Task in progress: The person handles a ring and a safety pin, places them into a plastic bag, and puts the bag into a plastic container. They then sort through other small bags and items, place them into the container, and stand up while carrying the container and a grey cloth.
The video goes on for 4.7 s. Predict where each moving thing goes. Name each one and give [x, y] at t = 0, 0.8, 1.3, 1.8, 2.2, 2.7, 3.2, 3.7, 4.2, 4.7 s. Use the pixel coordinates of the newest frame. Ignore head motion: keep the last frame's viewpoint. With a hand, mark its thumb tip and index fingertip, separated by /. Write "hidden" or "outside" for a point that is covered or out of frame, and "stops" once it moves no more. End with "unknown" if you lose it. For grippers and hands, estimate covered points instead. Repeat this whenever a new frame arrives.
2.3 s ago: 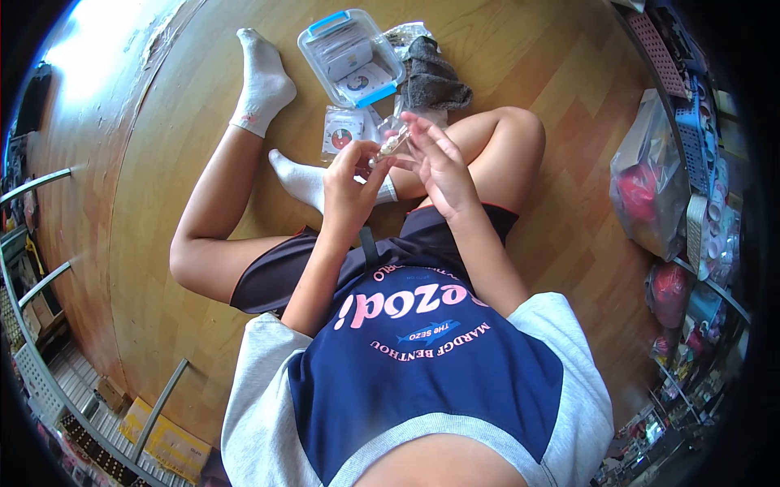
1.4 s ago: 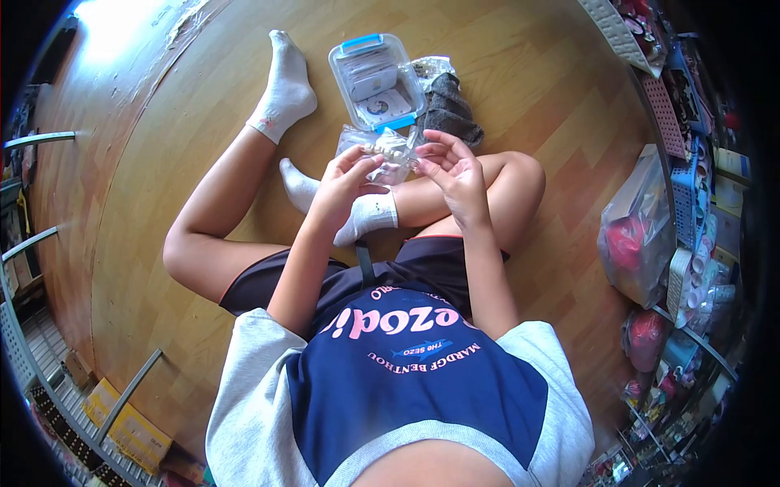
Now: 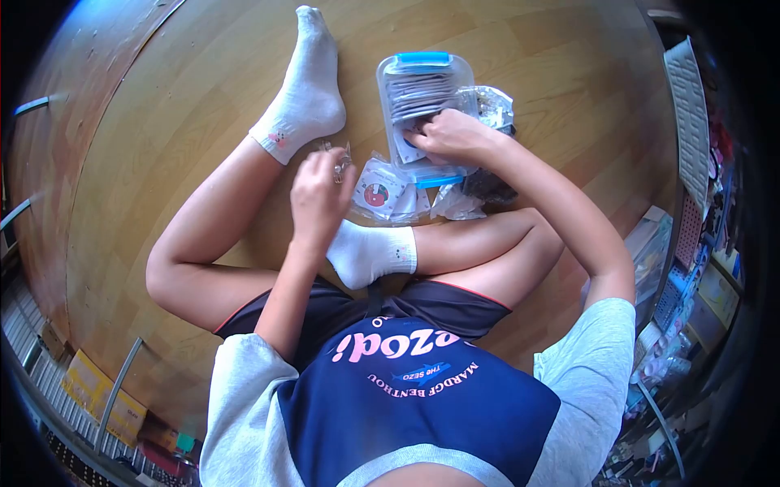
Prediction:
white packet with red and dark circle: [378, 191] [351, 170] [440, 122] [445, 121] [446, 121] [445, 121] [424, 133] hidden hidden hidden
white packet with yellow and blue picture: [407, 201] [407, 201] [407, 201] [407, 201] [407, 201] [398, 197] [373, 221] [420, 119] stops
left hand: [351, 170]/[341, 154] [347, 172]/[349, 158] [431, 147]/[447, 141] [432, 130]/[443, 121] [436, 134]/[441, 105] [434, 130]/[434, 102] [306, 188]/[298, 176] [323, 182]/[321, 176] [390, 200]/[380, 174] [380, 205]/[366, 191]
right hand: [433, 147]/[411, 130] [437, 134]/[426, 117] [448, 108]/[431, 103] [512, 147]/[504, 134] [449, 213]/[443, 204] [408, 208]/[416, 196] [400, 231]/[403, 219] [428, 128]/[428, 127] [425, 125]/[425, 115] [512, 155]/[522, 143]

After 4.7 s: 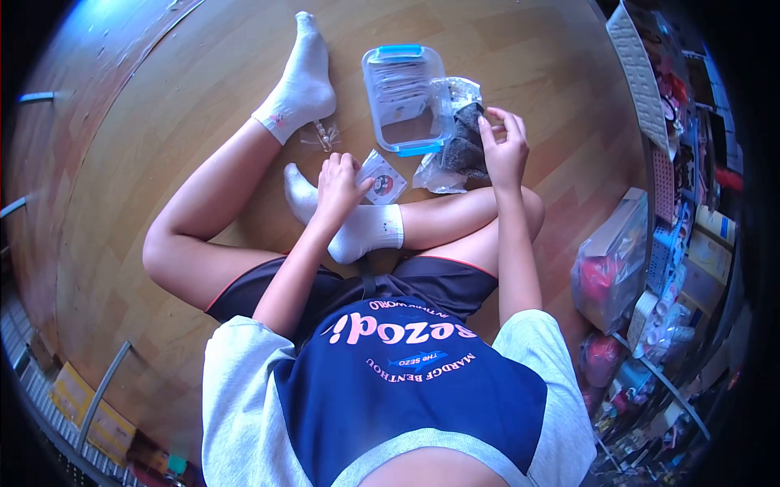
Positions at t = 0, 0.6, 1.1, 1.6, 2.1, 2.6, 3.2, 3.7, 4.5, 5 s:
white packet with red cartoon circle: [381, 181] [393, 181] [424, 105] [422, 113] [410, 109] stops
grey cloth: [467, 141] [467, 141] [470, 137] [473, 130] [506, 138] [528, 154] [459, 176] [503, 180] [502, 156] [507, 154]
small white-backed bag of beads: [439, 175] [439, 175] [439, 175] [439, 175] [451, 168] [448, 169] [430, 195] [394, 132] [417, 121] [416, 128]
left hand: [368, 182]/[355, 169] [383, 189]/[375, 168] [421, 116]/[416, 108] [410, 113]/[416, 103] [459, 187]/[470, 177] [444, 185]/[451, 165] [422, 211]/[437, 184] [395, 148]/[391, 126] [407, 112]/[415, 93] [466, 96]/[469, 75]
right hand: [480, 119]/[488, 110] [424, 197]/[426, 178] [489, 143]/[503, 124] [507, 140]/[508, 121] [543, 148]/[544, 139] [568, 161]/[561, 145] [481, 173]/[475, 156] [529, 163]/[516, 171] [536, 143]/[523, 143] [543, 143]/[531, 140]

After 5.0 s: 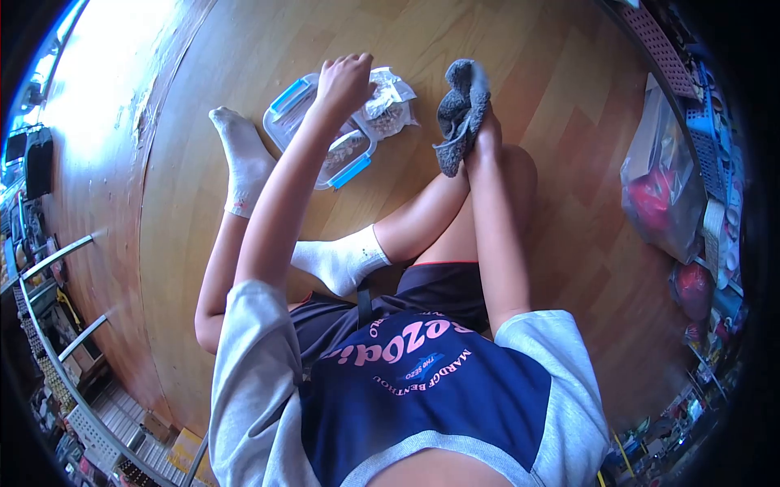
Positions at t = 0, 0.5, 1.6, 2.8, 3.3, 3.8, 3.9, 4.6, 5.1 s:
grey cloth: [462, 116] [459, 103] [365, 225] [323, 258] [444, 171] [421, 149] stops
clear zip bag of pearl and dark beads: [385, 94] [396, 62] [330, 231] hidden [342, 249] [266, 181] [270, 170] [346, 145] [329, 150]
left hand: [375, 88]/[367, 66] [398, 61]/[402, 59] [290, 229]/[323, 203] [312, 241]/[333, 215] [325, 250]/[353, 232] [273, 201]/[247, 176] [280, 186]/[259, 166] [326, 162]/[333, 138] [321, 165]/[313, 136]
right hand: [478, 85]/[465, 90] [484, 93]/[478, 85] [369, 223]/[358, 197] [303, 288]/[292, 238] [448, 139]/[449, 134] [355, 162]/[338, 157] [350, 152]/[334, 149] [397, 89]/[382, 84] [360, 137]/[355, 107]

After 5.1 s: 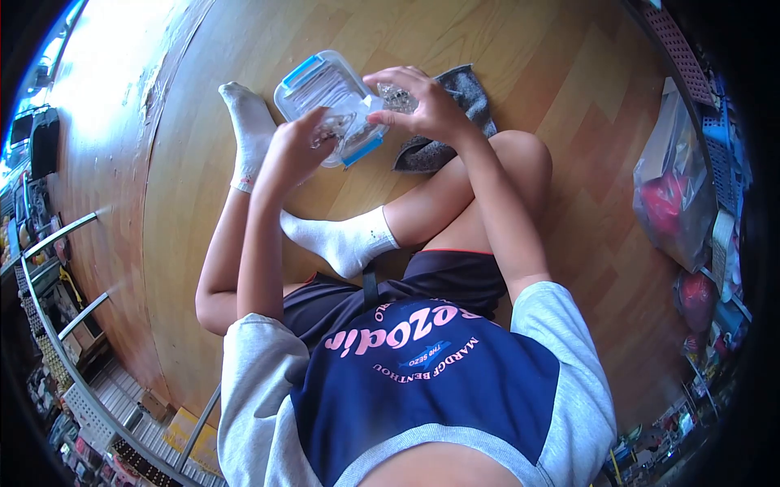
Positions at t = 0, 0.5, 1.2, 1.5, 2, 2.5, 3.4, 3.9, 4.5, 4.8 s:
grey cloth: [455, 117] [455, 117] [455, 117] [455, 117] [455, 117] [455, 117] [447, 116] [443, 126] [338, 215] [287, 259]
clear zip bag of pearl and dark beads: [341, 127] [330, 195] [332, 309] [354, 306] [292, 178] [356, 121] [337, 123] stops
white-backed zip bag of beads: [396, 99] [396, 99] [396, 99] [396, 99] [396, 99] [396, 99] [396, 87] [394, 107] [350, 166] [322, 208]
left hand: [333, 141]/[326, 111] [294, 169]/[308, 141] [302, 281]/[316, 269] [337, 297]/[327, 234] [289, 187]/[288, 170] [354, 132]/[355, 134] [408, 95]/[404, 77] [372, 103]/[376, 79] [350, 180]/[373, 181] [318, 207]/[344, 207]
right hand: [374, 113]/[371, 83] [340, 144]/[326, 131] [366, 288]/[345, 281] [381, 289]/[357, 263] [404, 130]/[396, 117] [420, 98]/[414, 93] [448, 142]/[450, 116] [433, 138]/[432, 121] [379, 179]/[377, 159] [360, 197]/[350, 166]

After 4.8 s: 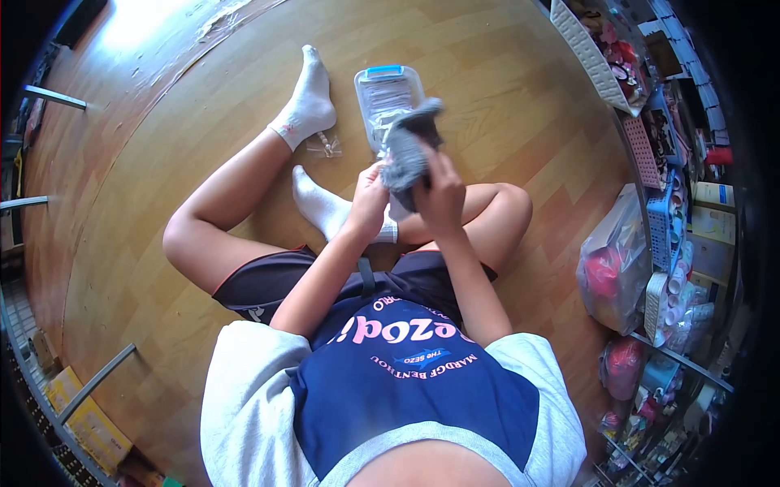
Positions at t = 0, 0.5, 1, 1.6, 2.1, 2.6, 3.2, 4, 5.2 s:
grey cloth: [409, 151] [446, 157] stops
white-backed zip bag of beads: [385, 162] [390, 177] [405, 196] [411, 197] [424, 184] [426, 198] [406, 209] [398, 215] [341, 101]
left hand: [391, 155]/[408, 166] [372, 156]/[382, 150] [374, 166]/[385, 159] [372, 185]/[388, 172] [396, 170]/[403, 149] [416, 181]/[419, 182] [396, 195]/[401, 197] [378, 193]/[385, 201] [340, 94]/[339, 92]
right hand: [426, 162]/[433, 136] [437, 161]/[437, 141] [442, 172]/[437, 151] [458, 186]/[450, 167] [456, 181]/[463, 140] [435, 189]/[452, 128] [441, 196]/[429, 166] [439, 204]/[419, 195] [388, 147]/[399, 126]

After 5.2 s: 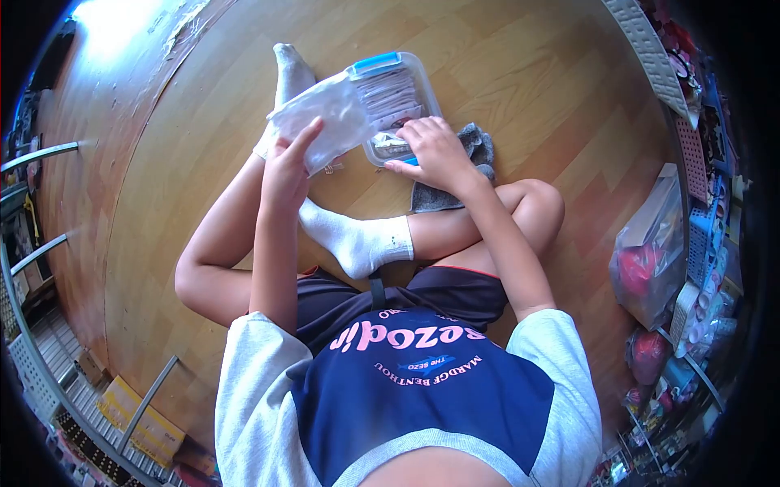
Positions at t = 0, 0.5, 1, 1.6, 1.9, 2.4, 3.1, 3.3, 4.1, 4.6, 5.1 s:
white-backed zip bag of beads: [322, 123] [411, 117] [405, 121] [416, 126] [423, 134] [427, 141] [422, 145] [425, 146] [411, 139] [412, 141] [404, 142]
left hand: [315, 121]/[316, 111] [402, 123]/[400, 110] [394, 122]/[400, 108] [398, 135]/[403, 126] [404, 140]/[406, 125] [408, 145]/[405, 137] [407, 147]/[401, 136] [412, 152]/[404, 143] [407, 142]/[397, 127] [394, 146]/[394, 143] [363, 149]/[360, 131]
right hand: [390, 165]/[402, 133] [393, 167]/[400, 136] [422, 137]/[424, 130] [420, 112]/[414, 94] [406, 112]/[390, 70] [408, 119]/[395, 71] [399, 103]/[389, 77] [399, 114]/[384, 85] [430, 125]/[433, 114] [411, 172]/[411, 157] [437, 167]/[439, 148]

